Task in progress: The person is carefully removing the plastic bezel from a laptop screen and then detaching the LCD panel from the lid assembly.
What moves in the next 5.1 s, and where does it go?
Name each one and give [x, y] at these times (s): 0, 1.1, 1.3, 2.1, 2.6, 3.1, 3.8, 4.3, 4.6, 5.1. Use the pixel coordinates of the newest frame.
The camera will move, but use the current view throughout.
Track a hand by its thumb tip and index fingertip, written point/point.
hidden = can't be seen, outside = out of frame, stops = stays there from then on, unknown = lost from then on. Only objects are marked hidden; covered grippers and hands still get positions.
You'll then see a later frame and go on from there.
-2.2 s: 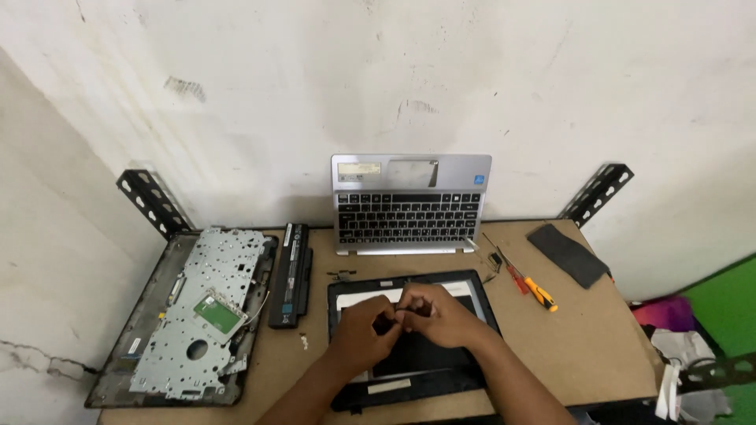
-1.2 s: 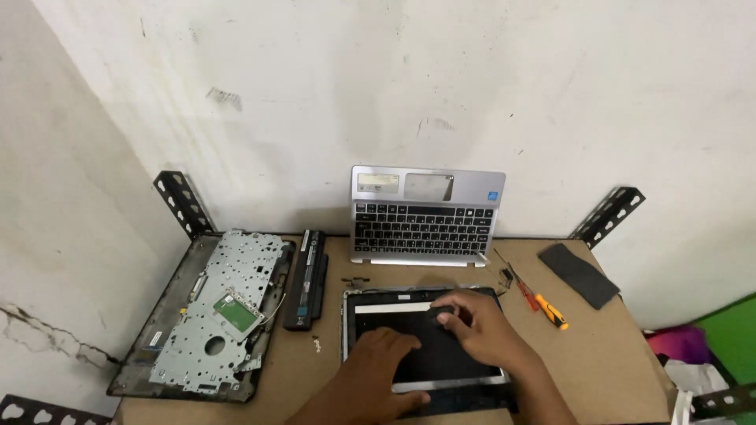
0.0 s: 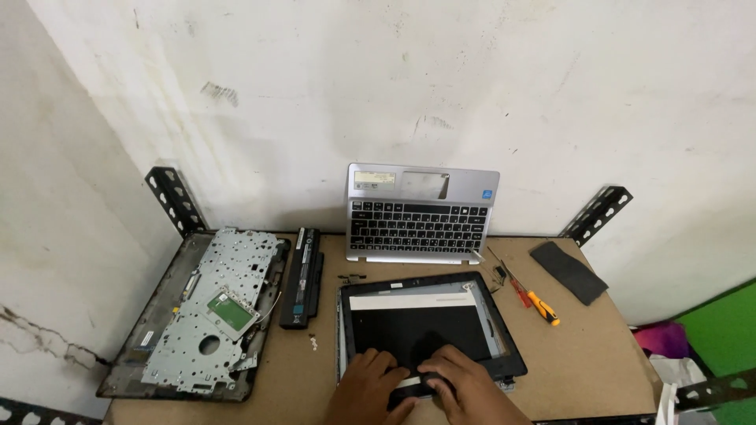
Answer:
black plastic screen bezel: [430, 334] [430, 333] [430, 331] [427, 333] [427, 317] [428, 315] [444, 331] stops
small black wiping cloth: [437, 382] [444, 382] [444, 375] [461, 376] [461, 365] [440, 365] [457, 374] [461, 381] [467, 379] [479, 366]
left hand: [417, 399]/[409, 373] [416, 398]/[409, 375] [417, 399]/[408, 374] [417, 404]/[408, 376] [406, 381]/[402, 354] [408, 378]/[402, 356] [416, 396]/[414, 382] [417, 393]/[414, 377] [417, 392]/[414, 370] [416, 384]/[412, 367]
right hand: [429, 377]/[415, 368] [433, 384]/[425, 378] [436, 380]/[427, 361] [452, 379]/[441, 363] [450, 367]/[443, 346] [432, 366]/[420, 347] [443, 379]/[438, 361] [447, 384]/[443, 365] [457, 379]/[450, 364] [472, 364]/[460, 349]

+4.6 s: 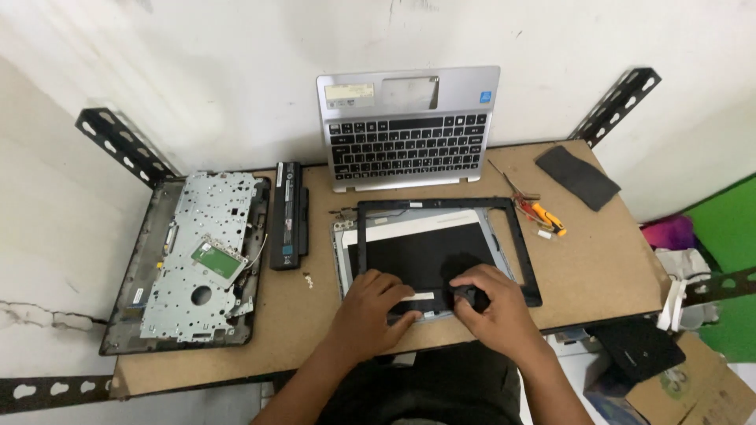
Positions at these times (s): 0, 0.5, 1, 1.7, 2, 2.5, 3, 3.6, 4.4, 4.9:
small black wiping cloth: [469, 297] [481, 284] [449, 292] [453, 288] [439, 292] [418, 299] [409, 303] [387, 298] [414, 300] [374, 289]
left hand: [418, 314]/[414, 294] [416, 307]/[411, 292] [415, 308]/[411, 281] [413, 310]/[411, 277] [418, 309]/[414, 276] [408, 302]/[412, 286] [403, 308]/[415, 286] [387, 303]/[389, 296] [405, 302]/[414, 294] [372, 286]/[378, 285]
right hand: [458, 298]/[450, 285] [474, 283]/[460, 269] [443, 295]/[428, 279] [445, 290]/[440, 279] [428, 291]/[419, 280] [420, 297]/[406, 285] [433, 310]/[428, 299] [435, 307]/[433, 310] stops

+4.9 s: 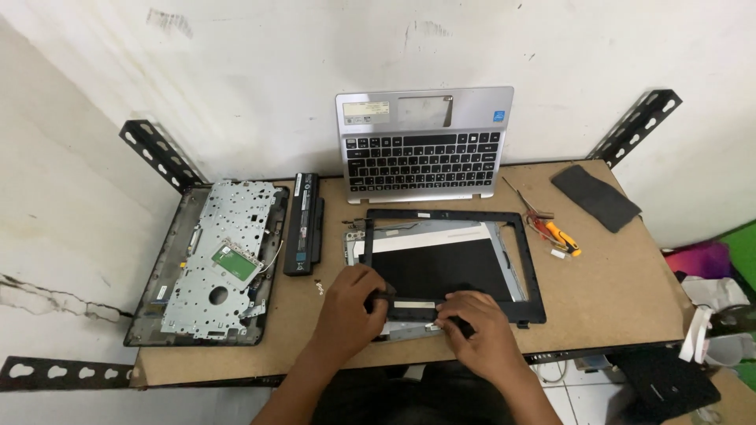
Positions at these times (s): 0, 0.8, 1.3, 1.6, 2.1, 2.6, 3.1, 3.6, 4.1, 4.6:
small black wiping cloth: [379, 297] [364, 293] [366, 275] [364, 277] [367, 268] [366, 257] [366, 245] [355, 250] stops
left hand: [378, 295]/[384, 294] [363, 298]/[368, 291] [362, 280]/[368, 268] [363, 282]/[371, 273] [364, 278]/[364, 270] [358, 268]/[364, 258] [366, 257]/[370, 245] [360, 256]/[362, 226] [358, 253]/[367, 239] [370, 253]/[368, 238]

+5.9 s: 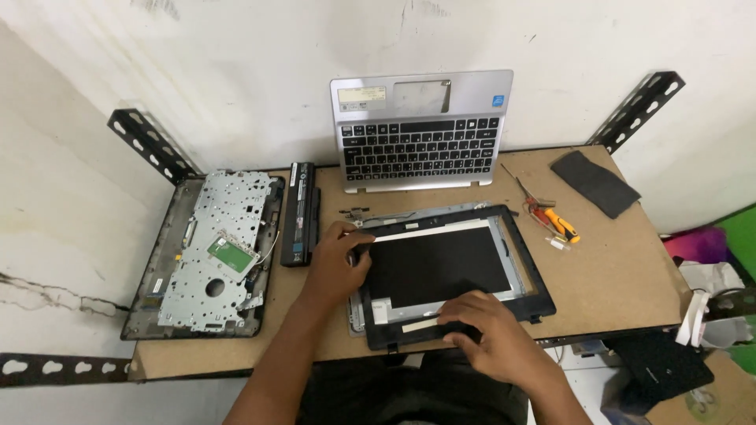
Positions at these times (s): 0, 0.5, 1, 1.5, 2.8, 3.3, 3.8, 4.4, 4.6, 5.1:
small black wiping cloth: [359, 250] [356, 245] [393, 232] [415, 241] [400, 239] [412, 244] [407, 239] [411, 232] [412, 234] [449, 215]
left hand: [367, 254]/[372, 239] [360, 243]/[367, 225] [392, 237]/[402, 227] [424, 241]/[431, 232] [412, 242]/[403, 221] [416, 252]/[420, 235] [416, 245]/[401, 224] [405, 233]/[397, 223] [411, 236]/[403, 228] [403, 237]/[405, 222]
right hand: [443, 336]/[436, 325] [441, 337]/[434, 325] [442, 337]/[435, 323] [442, 335]/[434, 321] [410, 249]/[397, 235] [413, 229]/[414, 228] [417, 231]/[420, 233] [414, 244]/[411, 224] [418, 235]/[409, 226] [435, 210]/[431, 205]

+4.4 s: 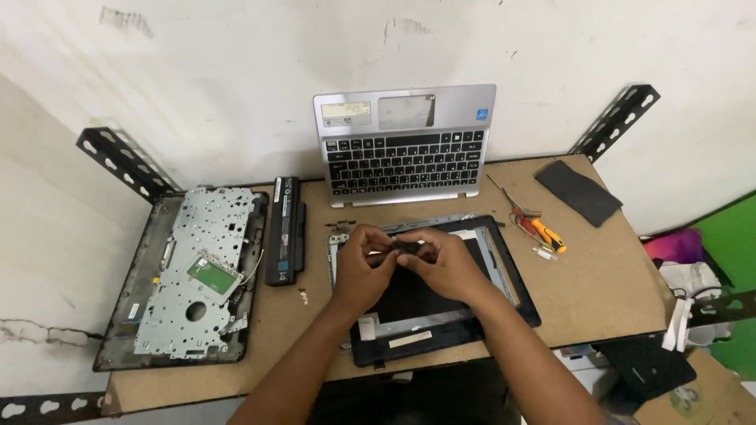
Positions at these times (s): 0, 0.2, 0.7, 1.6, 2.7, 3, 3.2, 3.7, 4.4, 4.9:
small black wiping cloth: [399, 248] [401, 249] [438, 229] [447, 234] [456, 224] [452, 225] [458, 223] [467, 219] stops
left hand: [393, 249]/[385, 239] [400, 252]/[392, 244] [391, 252]/[393, 236] [405, 262]/[396, 245] [398, 250]/[391, 247] [399, 247]/[391, 247] [399, 249]/[392, 250] [393, 243]/[385, 255] [391, 250]/[390, 249] [402, 256]/[401, 247]
right hand: [403, 260]/[400, 240] [407, 251]/[398, 241] [424, 225]/[420, 219] [438, 231]/[432, 226] [447, 220]/[442, 214] [442, 231]/[444, 213] [445, 224]/[447, 217] [454, 217]/[455, 211] [455, 213]/[459, 205] [463, 219]/[459, 207]

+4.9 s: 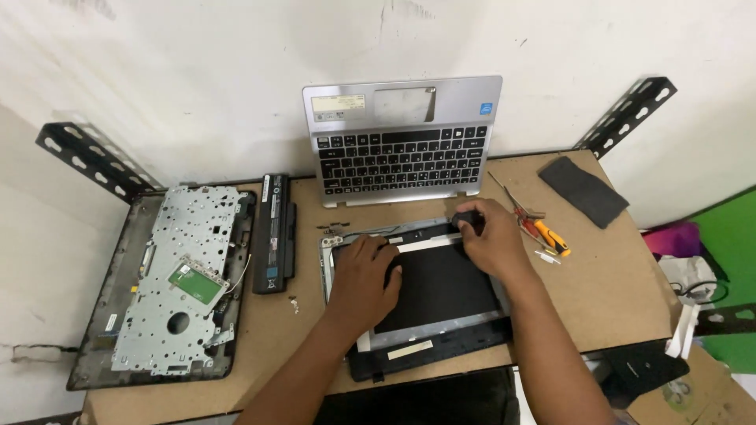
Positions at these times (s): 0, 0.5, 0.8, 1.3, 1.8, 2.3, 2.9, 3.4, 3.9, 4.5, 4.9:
small black wiping cloth: [468, 221] [445, 229] [436, 234] [422, 236] [413, 241] [410, 242] [459, 224] [467, 220] [467, 222] [469, 222] [474, 222]
right hand: [463, 222]/[459, 210] [442, 230]/[430, 214] [431, 239]/[423, 223] [415, 235]/[413, 226] [403, 242]/[399, 232] [403, 245]/[400, 233] [450, 228]/[451, 217] [457, 220]/[459, 212] [456, 224]/[458, 217] stops

